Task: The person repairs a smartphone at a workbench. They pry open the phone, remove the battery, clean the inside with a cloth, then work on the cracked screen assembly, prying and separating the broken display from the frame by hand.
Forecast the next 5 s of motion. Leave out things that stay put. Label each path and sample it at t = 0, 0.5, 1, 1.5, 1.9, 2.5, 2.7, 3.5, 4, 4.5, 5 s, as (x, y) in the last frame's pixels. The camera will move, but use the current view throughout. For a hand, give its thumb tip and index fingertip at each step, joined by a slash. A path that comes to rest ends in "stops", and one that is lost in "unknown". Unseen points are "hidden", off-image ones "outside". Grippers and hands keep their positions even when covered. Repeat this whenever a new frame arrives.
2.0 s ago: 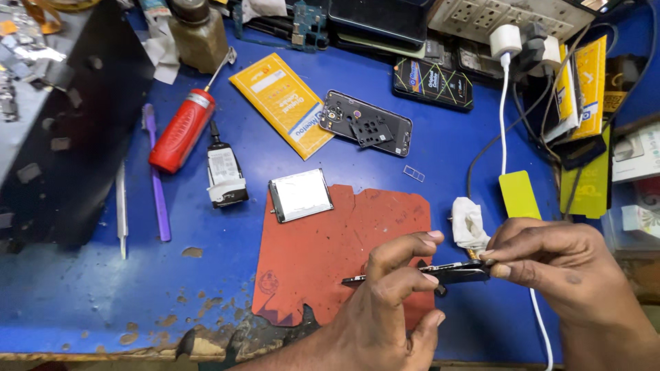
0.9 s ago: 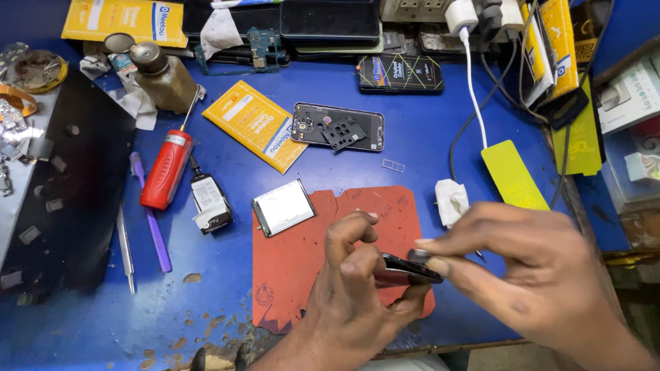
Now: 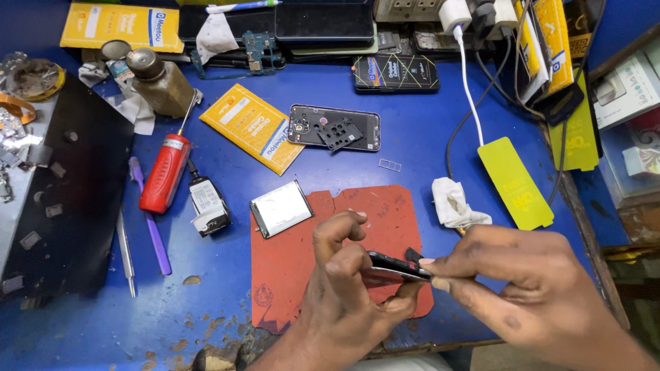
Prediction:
smartphone frame with circuit board: (386, 264) (374, 261) (375, 267) (370, 265) (372, 266) (373, 265) (371, 268) (368, 265) (364, 268) (357, 271) (347, 267)
phone display panel with silver back: (387, 272) (378, 266) (376, 274) (372, 276) (373, 279) (372, 280) (372, 281) (361, 280) (353, 288) (346, 295) (332, 304)
small metal razor blade: (424, 272) (405, 271) (391, 274) (383, 279) (381, 283) (379, 286) hidden hidden hidden (357, 292) (365, 293)
left hand: (418, 279)/(367, 253) (399, 298)/(385, 272) (369, 274)/(367, 262) (359, 272)/(359, 262) (360, 273)/(360, 263) (372, 275)/(362, 263) (402, 297)/(359, 264) (388, 275)/(361, 262) (382, 281)/(356, 264) (370, 288)/(349, 269) (357, 307)/(348, 265)
right hand: (452, 287)/(435, 267) (425, 282)/(411, 268) (396, 279)/(405, 268) (395, 288)/(402, 285) (388, 291)/(398, 290) (391, 294)/(394, 290) (391, 295)/(398, 290) (386, 294)/(394, 290) (378, 300)/(383, 299) (373, 308)/(379, 305) (385, 300)/(383, 298)

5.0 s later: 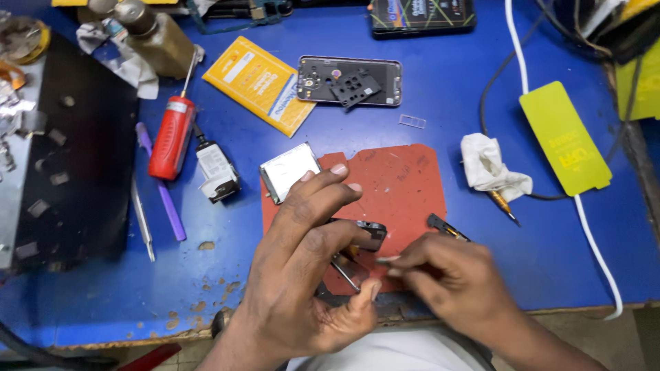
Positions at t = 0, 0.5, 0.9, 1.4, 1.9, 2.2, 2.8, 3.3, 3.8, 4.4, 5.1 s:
smartphone frame with circuit board: (361, 234) (346, 236) (341, 224) (349, 210) (359, 200) (364, 199) (369, 197) (369, 197) (343, 198) (288, 200) (319, 196)
phone display panel with silver back: (344, 274) (328, 273) (337, 248) (361, 224) (371, 224) (374, 235) (407, 246) (413, 230) (394, 276) (367, 281) (385, 220)
small metal razor blade: (386, 260) (419, 226) (415, 216) stops
left hand: (372, 277)/(362, 232) (348, 289)/(344, 234) (369, 261)/(336, 216) (336, 252)/(330, 183) (318, 205)/(393, 171) (328, 208)/(387, 173) (341, 204)/(398, 164) (346, 211)/(402, 167) (306, 179)/(379, 149) (228, 180)/(323, 131) (282, 177)/(352, 138)
right hand: (407, 268)/(405, 265) (429, 235)/(430, 221) (430, 224)/(422, 209) (381, 231)/(383, 199) (366, 246)/(362, 221) (374, 250)/(360, 229) (401, 255)/(384, 242) (404, 239)/(389, 225) (410, 304)/(396, 294) (392, 327)/(383, 315) (385, 231)/(403, 153)

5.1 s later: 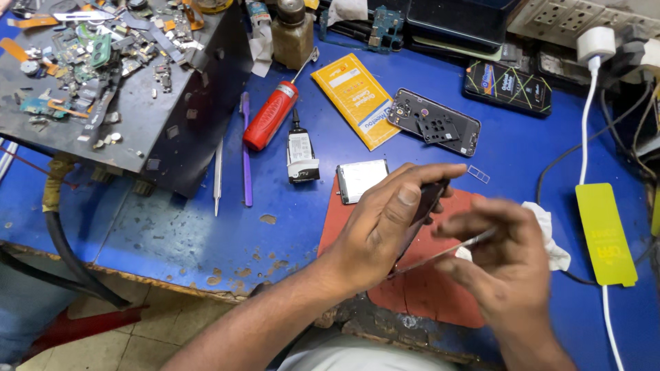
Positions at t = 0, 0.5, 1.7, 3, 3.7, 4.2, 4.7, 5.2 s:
smartphone frame with circuit board: (421, 211) (434, 217) (513, 245) (506, 248) (463, 305) (387, 318) (335, 247) (369, 240)
phone display panel with silver back: (441, 255) (456, 243) (549, 264) (553, 255) (513, 239) (431, 278) (291, 226) (332, 220)
left hand: (411, 185)/(457, 174) (473, 221)/(443, 161) (465, 331)/(467, 312) (466, 335)/(470, 313) (389, 301)/(456, 311) (354, 335)/(407, 305) (325, 301)/(349, 244) (345, 276)/(382, 225)
right hand: (441, 263)/(475, 202) (419, 282)/(478, 172) (558, 286)/(526, 169) (542, 289)/(516, 174) (550, 362)/(434, 195) (499, 370)/(353, 229) (477, 257)/(481, 232) (457, 277)/(465, 263)

